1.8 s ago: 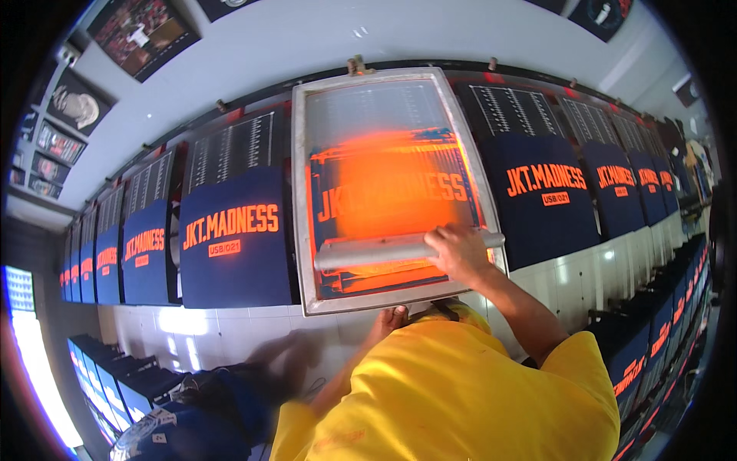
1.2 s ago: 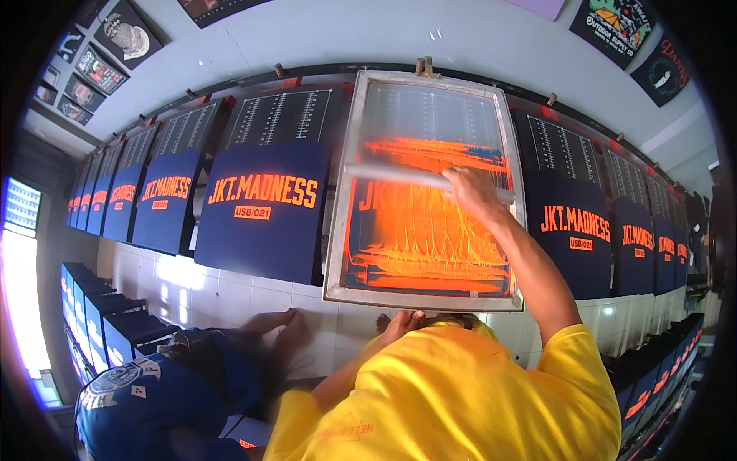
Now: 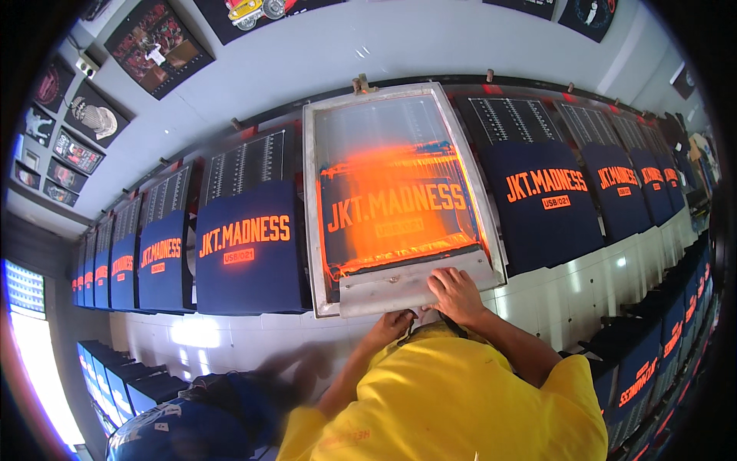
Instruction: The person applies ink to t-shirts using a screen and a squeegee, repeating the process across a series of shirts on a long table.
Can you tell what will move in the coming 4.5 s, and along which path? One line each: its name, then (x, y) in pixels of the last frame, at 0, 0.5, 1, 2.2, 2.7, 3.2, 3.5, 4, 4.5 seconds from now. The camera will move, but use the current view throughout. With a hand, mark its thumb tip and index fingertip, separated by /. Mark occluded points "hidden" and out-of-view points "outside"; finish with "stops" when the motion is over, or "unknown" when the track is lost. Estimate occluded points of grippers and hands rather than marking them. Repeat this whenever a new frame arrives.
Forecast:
metal-handled squeegee: (415, 287) (414, 289) (414, 289) (411, 282) (413, 280) (414, 284) (412, 249) (391, 176) (401, 243)
left hand: (410, 314)/(414, 319) (389, 331)/(393, 331) (312, 287)/(308, 283) (344, 311)/(353, 285) (347, 294)/(353, 276) (346, 302)/(356, 281) (341, 267)/(350, 251) (334, 190)/(338, 179) (327, 261)/(334, 246)
right hand: (431, 308)/(433, 281) (473, 257)/(479, 241) (497, 240)/(496, 234) (481, 288)/(470, 259) (483, 275)/(483, 263) (489, 277)/(484, 267) (481, 237)/(477, 230) (458, 161)/(457, 158) (476, 236)/(470, 224)

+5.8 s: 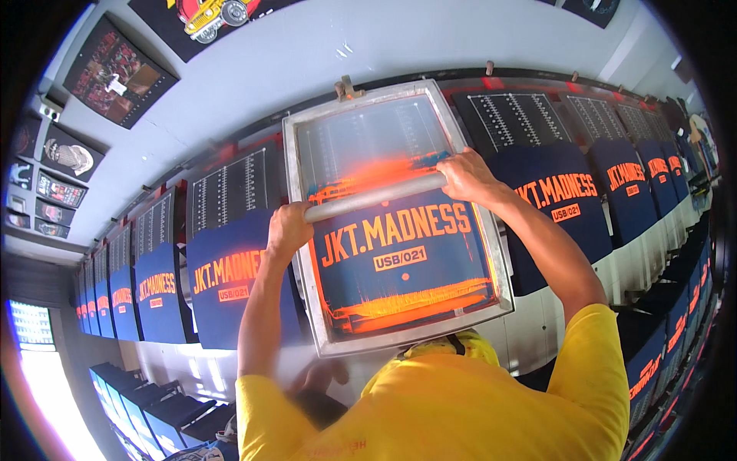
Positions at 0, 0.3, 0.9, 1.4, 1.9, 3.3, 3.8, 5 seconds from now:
metal-framed printing screen: (391, 213) (391, 213) (391, 213) (391, 213) (391, 213) (389, 205) (403, 205) (565, 184)
metal-handled squeegee: (375, 197) (380, 193) (416, 310) (419, 313) (416, 318) (416, 320) (427, 320) (573, 278)
left hand: (303, 217)/(310, 205) (301, 217)/(306, 206) (342, 331)/(348, 316) (345, 335)/(352, 319) (346, 344)/(354, 323) (301, 310)/(305, 312) (304, 309)/(310, 310) (495, 278)/(490, 285)
right hand: (450, 176)/(449, 174) (463, 174)/(461, 167) (491, 295)/(488, 288) (490, 300)/(485, 293) (472, 320)/(480, 298) (498, 260)/(498, 256) (517, 255)/(510, 257) (615, 228)/(609, 234)

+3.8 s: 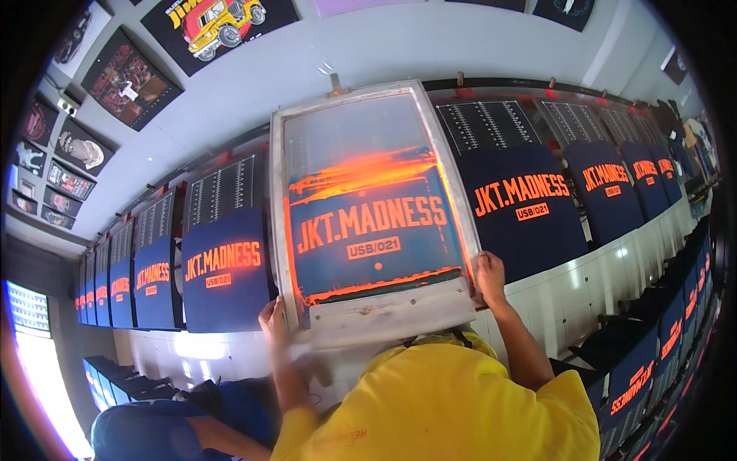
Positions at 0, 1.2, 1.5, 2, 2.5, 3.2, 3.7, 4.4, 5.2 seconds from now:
metal-framed printing screen: (368, 205) (535, 185) (528, 182) (524, 178) (527, 173) (529, 176) (536, 180) (527, 181) (526, 177)
metal-handled squeegee: (391, 313) (547, 279) (541, 273) (536, 267) (538, 267) (536, 268) (552, 263) (548, 230) (508, 151)
left hand: (280, 297)/(286, 300) (460, 276)/(456, 283) (456, 273)/(449, 281) (451, 263)/(444, 273) (450, 265)/(445, 269) (443, 262)/(437, 273) (477, 285)/(481, 291) (529, 282)/(533, 295) (535, 283)/(534, 295)
right hand: (482, 254)/(477, 257) (593, 230)/(588, 237) (587, 223)/(584, 232) (582, 217)/(579, 224) (584, 218)/(580, 225) (584, 214)/(579, 214) (565, 275)/(560, 259) (558, 238)/(560, 226) (516, 158)/(513, 145)

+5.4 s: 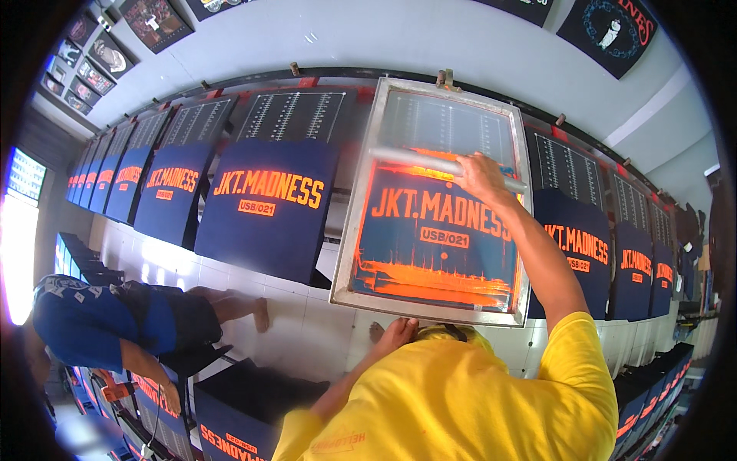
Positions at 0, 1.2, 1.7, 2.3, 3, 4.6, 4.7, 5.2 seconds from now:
metal-handled squeegee: (447, 167) (458, 231) (460, 186) (437, 293) (437, 304) (437, 301) (438, 301) (446, 275)
left hand: (416, 318)/(413, 332) (414, 318)/(412, 330) (409, 319)/(406, 333) (411, 315)/(405, 327) (409, 320)/(406, 327) (360, 307)/(365, 286) (366, 315)/(378, 293) (376, 270)/(384, 259)
right hand: (456, 178)/(459, 163) (471, 239)/(477, 228) (471, 196)/(477, 187) (456, 309)/(460, 294) (435, 328)/(452, 302) (495, 331)/(503, 302) (496, 332)/(499, 302) (505, 295)/(510, 285)

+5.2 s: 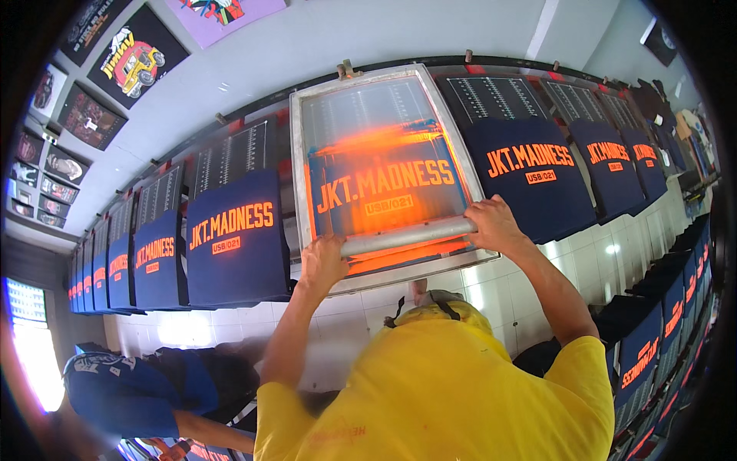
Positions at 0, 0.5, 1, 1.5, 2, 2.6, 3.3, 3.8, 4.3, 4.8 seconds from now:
metal-handled squeegee: (403, 237) (407, 256) (409, 257) (399, 201) (383, 151) (397, 256) (381, 200) (370, 161) (374, 157) (399, 262)
left hand: (339, 258)/(341, 246) (343, 275)/(348, 260) (342, 281)/(349, 263) (334, 231)/(340, 210) (318, 177)/(323, 166) (325, 279)/(331, 264) (315, 221)/(322, 206) (306, 177)/(311, 170) (300, 179)/(306, 170) (329, 281)/(337, 267)
right hand: (472, 234)/(473, 222) (480, 249)/(477, 238) (483, 255)/(479, 245) (467, 191)/(463, 183) (444, 139)/(444, 133) (469, 243)/(463, 233) (452, 192)/(445, 182) (436, 147)/(434, 142) (449, 146)/(448, 137) (469, 254)/(466, 243)

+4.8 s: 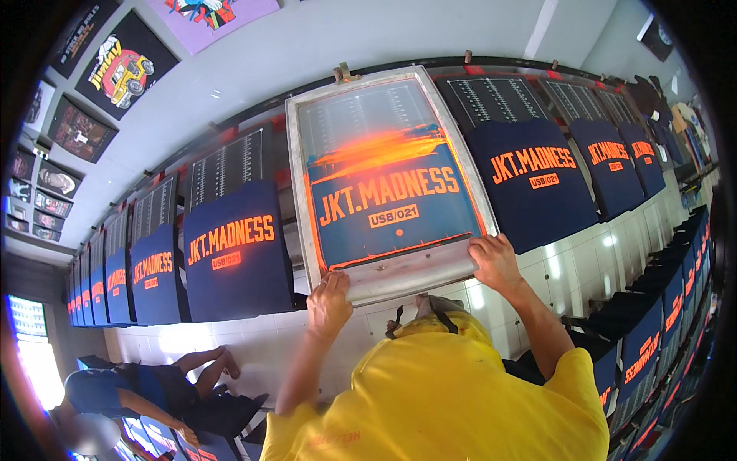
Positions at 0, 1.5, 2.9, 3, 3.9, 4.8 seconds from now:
metal-framed printing screen: (385, 181) (381, 181) (465, 159) (490, 159) (512, 152) (507, 153)
metal-handled squeegee: (407, 273) (403, 289) (506, 263) (528, 255) (545, 238) (542, 238)
left hand: (336, 295)/(344, 280) (295, 280)/(299, 288) (398, 259)/(389, 264) (422, 249)/(418, 256) (465, 228)/(461, 242) (468, 227)/(463, 242)
right hand: (477, 261)/(474, 251) (490, 228)/(489, 225) (567, 200)/(564, 195) (580, 200)/(578, 195) (587, 191)/(585, 188) (583, 191)/(580, 188)

